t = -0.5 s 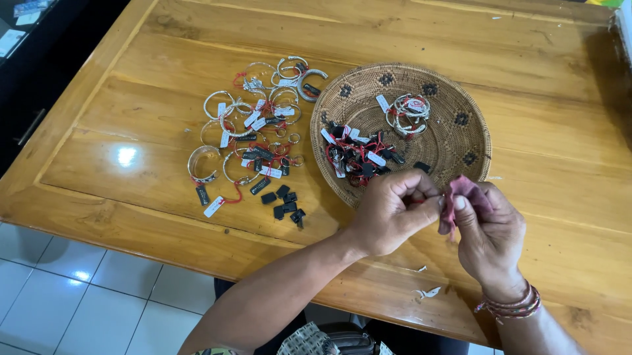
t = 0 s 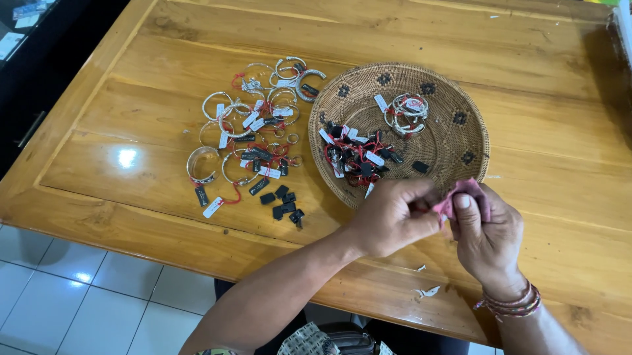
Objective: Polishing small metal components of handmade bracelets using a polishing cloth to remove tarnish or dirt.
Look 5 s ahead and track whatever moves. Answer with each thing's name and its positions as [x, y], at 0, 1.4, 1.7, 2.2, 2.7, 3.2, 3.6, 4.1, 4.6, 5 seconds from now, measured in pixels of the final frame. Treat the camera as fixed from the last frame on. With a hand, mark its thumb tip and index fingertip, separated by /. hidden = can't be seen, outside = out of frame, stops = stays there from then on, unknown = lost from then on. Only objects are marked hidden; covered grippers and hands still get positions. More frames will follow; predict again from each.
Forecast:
pink polishing cloth: [464, 197] [452, 215] [451, 216] [459, 207] [483, 202] [444, 217] [456, 192] [447, 193] [456, 210] [455, 206]
small silver ring with red string and tag: [442, 216] [448, 201] [447, 197] [443, 198] [439, 199] hidden hidden hidden hidden hidden
left hand: [444, 222]/[436, 221] [453, 204]/[453, 221] [443, 194]/[441, 211] [463, 208]/[454, 220] [437, 193]/[436, 211] [457, 207]/[461, 221] [464, 210]/[472, 202] [474, 219]/[470, 213] [448, 219]/[442, 213] [451, 223]/[446, 220]
right hand: [464, 193]/[453, 198] [455, 207]/[441, 212] [449, 208]/[445, 215] [461, 194]/[454, 217] [493, 202]/[475, 204] [440, 216]/[438, 204] [469, 188]/[469, 207] [466, 197]/[453, 203] [467, 207]/[454, 214] [457, 208]/[449, 217]

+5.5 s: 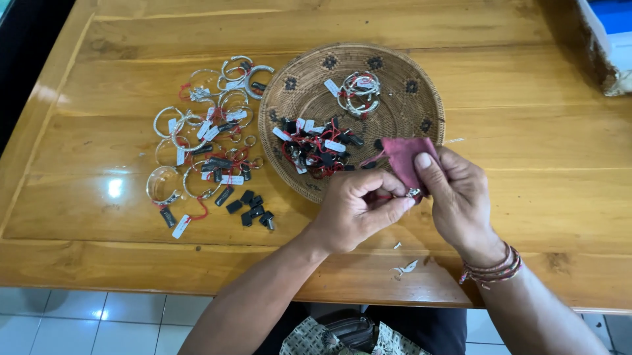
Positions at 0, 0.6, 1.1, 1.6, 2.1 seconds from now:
pink polishing cloth: [408, 161] [404, 183] [409, 185] stops
small silver ring with red string and tag: [413, 192] hidden hidden hidden [393, 192]
left hand: [410, 204]/[405, 203] [406, 187]/[394, 203] [407, 195]/[406, 208] stops
right hand: [428, 158]/[419, 177] [412, 171]/[408, 195] [421, 162]/[412, 199] [412, 177]/[400, 184] [415, 174]/[401, 182]

